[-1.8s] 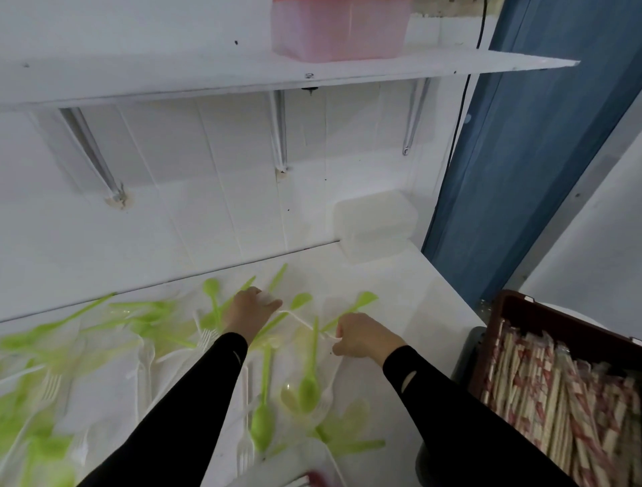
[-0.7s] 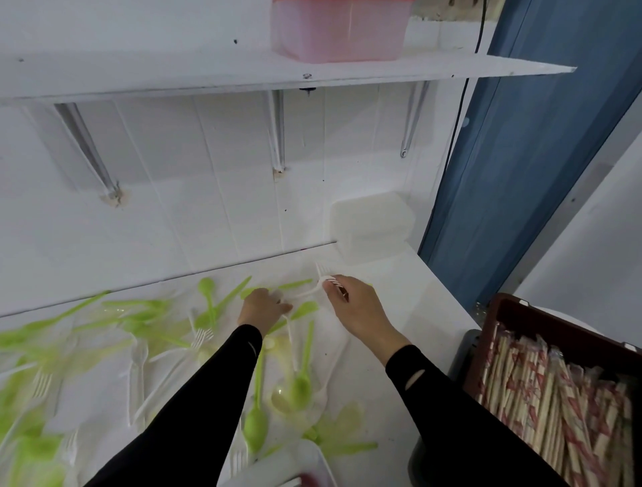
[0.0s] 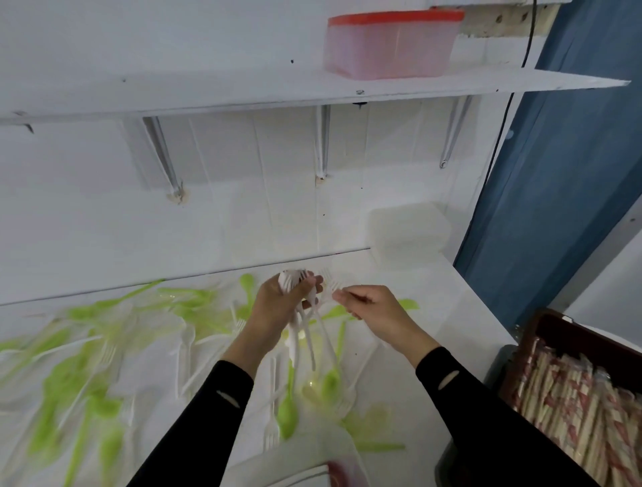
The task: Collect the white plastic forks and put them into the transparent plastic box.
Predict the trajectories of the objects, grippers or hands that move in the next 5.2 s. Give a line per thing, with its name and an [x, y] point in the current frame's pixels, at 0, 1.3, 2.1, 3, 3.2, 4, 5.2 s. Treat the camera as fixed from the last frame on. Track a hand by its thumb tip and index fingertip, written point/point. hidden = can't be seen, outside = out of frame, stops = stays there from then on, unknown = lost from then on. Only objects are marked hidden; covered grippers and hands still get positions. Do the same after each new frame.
bunch of white plastic forks: [297, 306] [306, 337] [301, 338] [301, 343] [306, 340] [281, 326] [309, 334]
white plastic fork: [358, 379] [358, 379] [358, 379] [358, 379] [358, 379] [351, 386] [323, 306]
left hand: [311, 280]/[313, 279] [315, 289]/[324, 299] [308, 291]/[311, 302] [295, 284]/[305, 298] [299, 283]/[308, 299] [286, 280]/[287, 285] [309, 289]/[318, 298]
right hand: [335, 292]/[335, 305] [312, 325]/[316, 343] [323, 314]/[319, 310] [306, 340]/[301, 319] [305, 354]/[302, 316] [367, 378]/[355, 371] [329, 308]/[321, 302]

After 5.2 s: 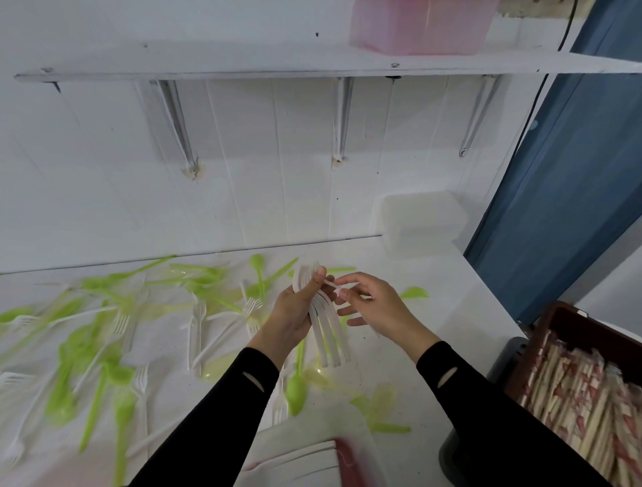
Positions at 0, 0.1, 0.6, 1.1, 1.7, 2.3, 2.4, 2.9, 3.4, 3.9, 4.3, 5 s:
bunch of white plastic forks: [321, 314] [318, 313] [299, 290] [236, 369] [211, 323] [260, 302] [260, 302] [269, 305] [269, 302] [273, 299] [293, 311] [294, 307]
white plastic fork: [280, 397] [280, 397] [280, 397] [268, 404] [254, 355] [296, 281] [292, 287] [291, 294] [296, 291] [322, 301] [314, 309] hidden
left hand: [323, 270]/[331, 279] [318, 269]/[327, 278] [311, 255]/[311, 257] [248, 389]/[240, 373] [224, 321]/[214, 313] [262, 266]/[267, 270] [257, 262]/[263, 267] [266, 262]/[273, 269] [268, 265]/[270, 267] [286, 263]/[284, 260] [310, 277]/[310, 281] [297, 264]/[305, 273]
right hand: [342, 290]/[334, 284] [345, 290]/[337, 284] [331, 307]/[323, 294] [287, 411]/[269, 395] [291, 349]/[287, 344] [322, 293]/[323, 290] [315, 302]/[315, 296] [311, 303]/[307, 300] [317, 301]/[313, 295] [324, 285]/[316, 279] [311, 299]/[310, 290] [306, 308]/[298, 283]

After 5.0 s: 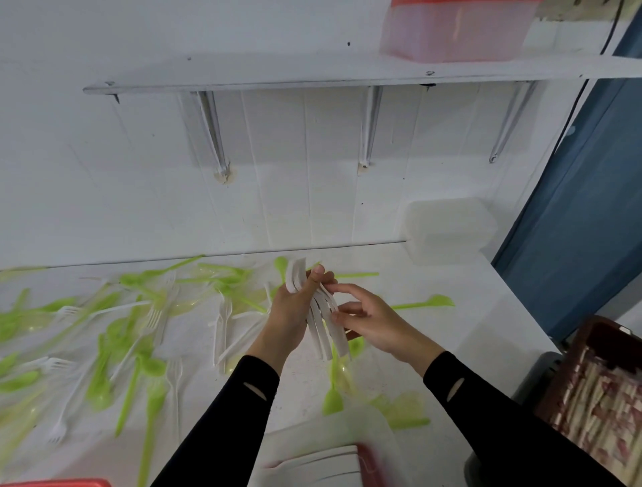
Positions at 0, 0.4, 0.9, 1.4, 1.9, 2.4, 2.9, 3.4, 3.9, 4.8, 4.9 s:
bunch of white plastic forks: [319, 309] [324, 314] [320, 309] [314, 281] [308, 268] [280, 315] outside [322, 480] [299, 483] hidden hidden
bunch of white plastic forks: hidden hidden hidden hidden hidden hidden hidden hidden hidden [166, 376] [180, 349]
white plastic fork: hidden hidden hidden hidden hidden hidden [244, 344] [244, 344] [244, 344] [270, 322] [281, 308]
left hand: [323, 267]/[331, 277] [334, 275]/[339, 278] [303, 258]/[323, 266] [312, 268]/[312, 262] [310, 270]/[315, 258] [280, 323]/[289, 282] outside/[340, 457] [301, 478]/[306, 461] [203, 395]/[202, 395] [188, 351]/[171, 355] [188, 331]/[183, 334]
right hand: [331, 311]/[323, 286] [322, 322]/[318, 279] [319, 322]/[318, 283] [337, 305]/[337, 283] [340, 299]/[337, 278] [311, 357]/[310, 335] [353, 372]/[344, 373] [360, 379]/[345, 379] [269, 357]/[259, 358] [263, 324]/[274, 304] [277, 314]/[281, 295]

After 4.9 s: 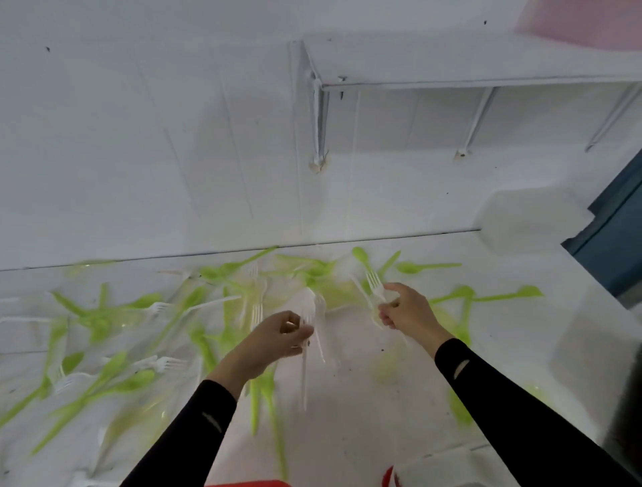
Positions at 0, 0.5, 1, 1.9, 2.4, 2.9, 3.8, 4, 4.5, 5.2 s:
bunch of white plastic forks: [306, 346] [318, 325] [293, 308] [286, 353] [308, 364] [316, 361] [320, 362] [318, 360] [314, 362] [295, 369]
white plastic fork: [384, 301] [368, 302] [373, 297] [344, 305] [331, 340] hidden hidden hidden hidden hidden
left hand: [312, 329]/[306, 332] [332, 300]/[306, 297] [299, 287]/[307, 291] [281, 332]/[285, 326] [304, 337]/[321, 334] [310, 337]/[331, 334] [290, 332]/[311, 333] [293, 341]/[307, 339] [277, 328]/[312, 331] [287, 335]/[296, 340]
right hand: [383, 308]/[383, 289] [379, 317]/[382, 300] [376, 298]/[374, 300] [333, 307]/[330, 310] [313, 334]/[334, 338] [310, 347]/[321, 340] [314, 343]/[311, 349] [314, 346]/[312, 359] [310, 346]/[309, 360] [312, 335]/[306, 333]

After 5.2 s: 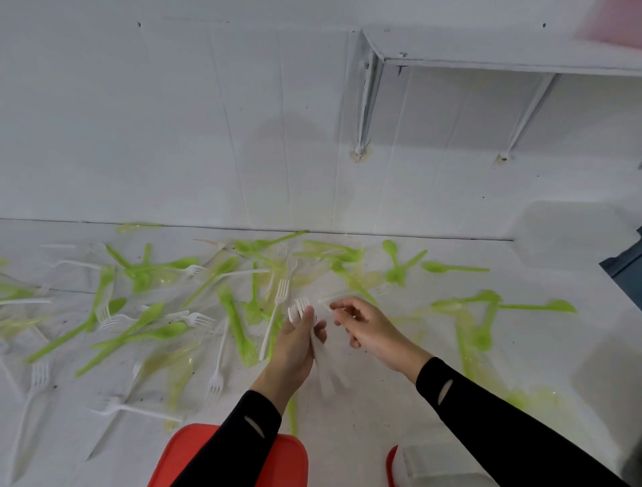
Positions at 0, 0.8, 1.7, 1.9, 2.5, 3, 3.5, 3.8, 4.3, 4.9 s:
bunch of white plastic forks: [314, 341] [292, 330] [257, 306] [255, 273] [278, 272] [280, 277] [299, 279] [298, 273] [300, 312] [297, 337]
few white plastic forks: hidden hidden hidden hidden [343, 258] [365, 271] [389, 262] [389, 259] [341, 290] [327, 329]
left hand: [310, 309]/[318, 314] [308, 288]/[312, 300] [286, 288]/[279, 294] [274, 248]/[270, 257] [290, 257]/[284, 251] [287, 264]/[276, 257] [319, 266]/[305, 250] [314, 246]/[303, 234] [301, 271]/[301, 275] [284, 302]/[286, 299]
right hand: [335, 310]/[329, 308] [377, 285]/[383, 276] [351, 216]/[347, 217] [321, 240]/[323, 239] [348, 259]/[345, 256] [358, 281]/[369, 275] [385, 276]/[397, 264] [371, 259]/[395, 267] [333, 290]/[346, 312] [304, 335]/[338, 348]

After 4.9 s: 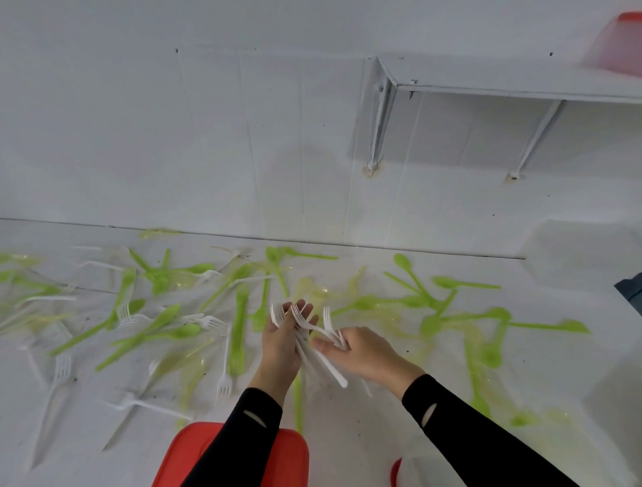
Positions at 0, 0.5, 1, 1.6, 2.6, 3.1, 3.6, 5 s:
bunch of white plastic forks: [306, 343] [316, 348] [316, 349] [314, 345] [314, 346] [319, 346] [323, 351] [513, 375]
few white plastic forks: [336, 336] [340, 333] [345, 336] [351, 327] [361, 316] hidden hidden hidden
left hand: [295, 309]/[297, 306] [287, 297]/[315, 314] [290, 298]/[312, 311] [295, 297]/[313, 306] [299, 298]/[310, 313] [311, 303]/[323, 304] [313, 298]/[325, 302] [521, 305]/[495, 312]
right hand: [313, 341]/[346, 356] [326, 334]/[325, 348] [322, 330]/[330, 346] [329, 320]/[328, 326] [354, 320]/[358, 307] [347, 329]/[343, 314] [328, 326]/[324, 318] [516, 391]/[518, 339]

